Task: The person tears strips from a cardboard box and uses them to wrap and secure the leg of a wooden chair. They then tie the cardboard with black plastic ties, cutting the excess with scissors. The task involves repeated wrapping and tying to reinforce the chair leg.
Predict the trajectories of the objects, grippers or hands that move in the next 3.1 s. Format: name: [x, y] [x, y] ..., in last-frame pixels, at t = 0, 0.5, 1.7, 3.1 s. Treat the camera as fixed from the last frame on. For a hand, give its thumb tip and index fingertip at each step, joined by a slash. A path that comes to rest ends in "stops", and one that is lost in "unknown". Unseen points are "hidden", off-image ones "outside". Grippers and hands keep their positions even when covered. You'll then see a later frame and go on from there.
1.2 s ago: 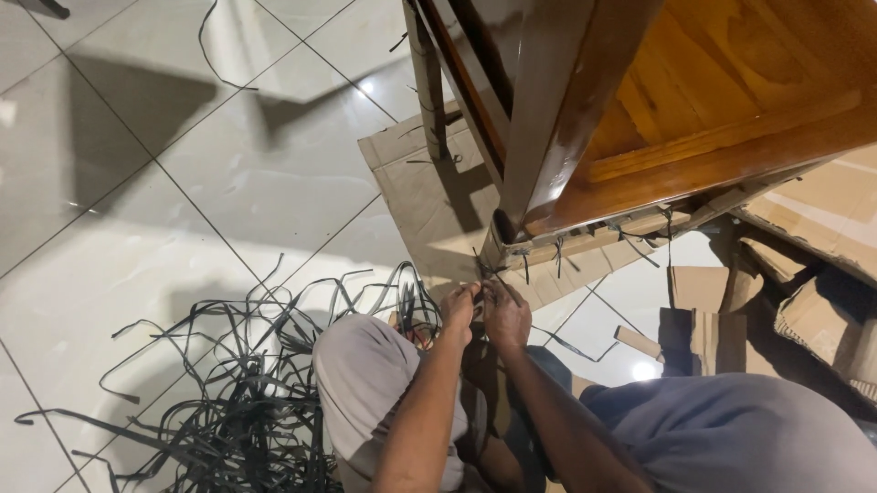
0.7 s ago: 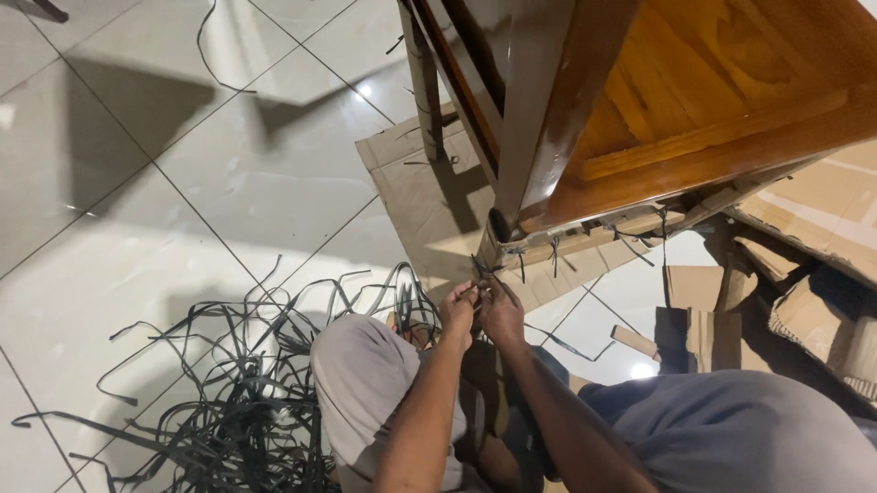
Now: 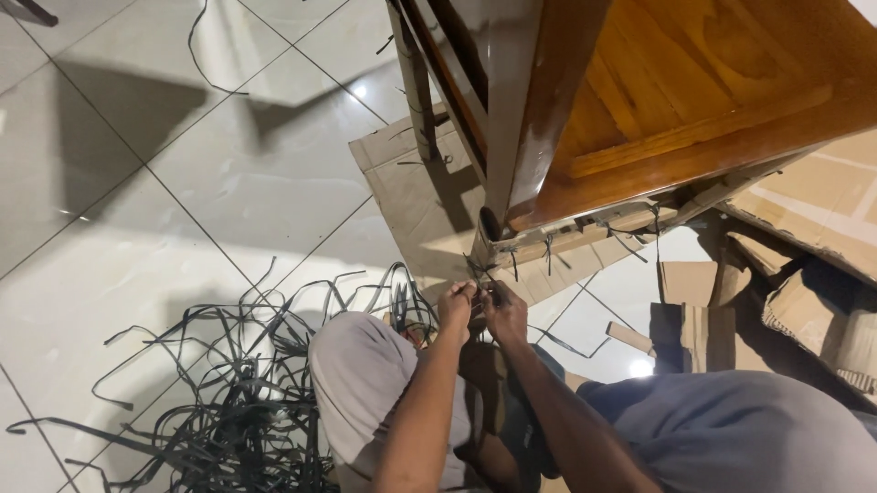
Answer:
right hand: [483, 294]/[483, 288] [483, 295]/[483, 288] [481, 298]/[477, 287] [482, 316]/[486, 317]

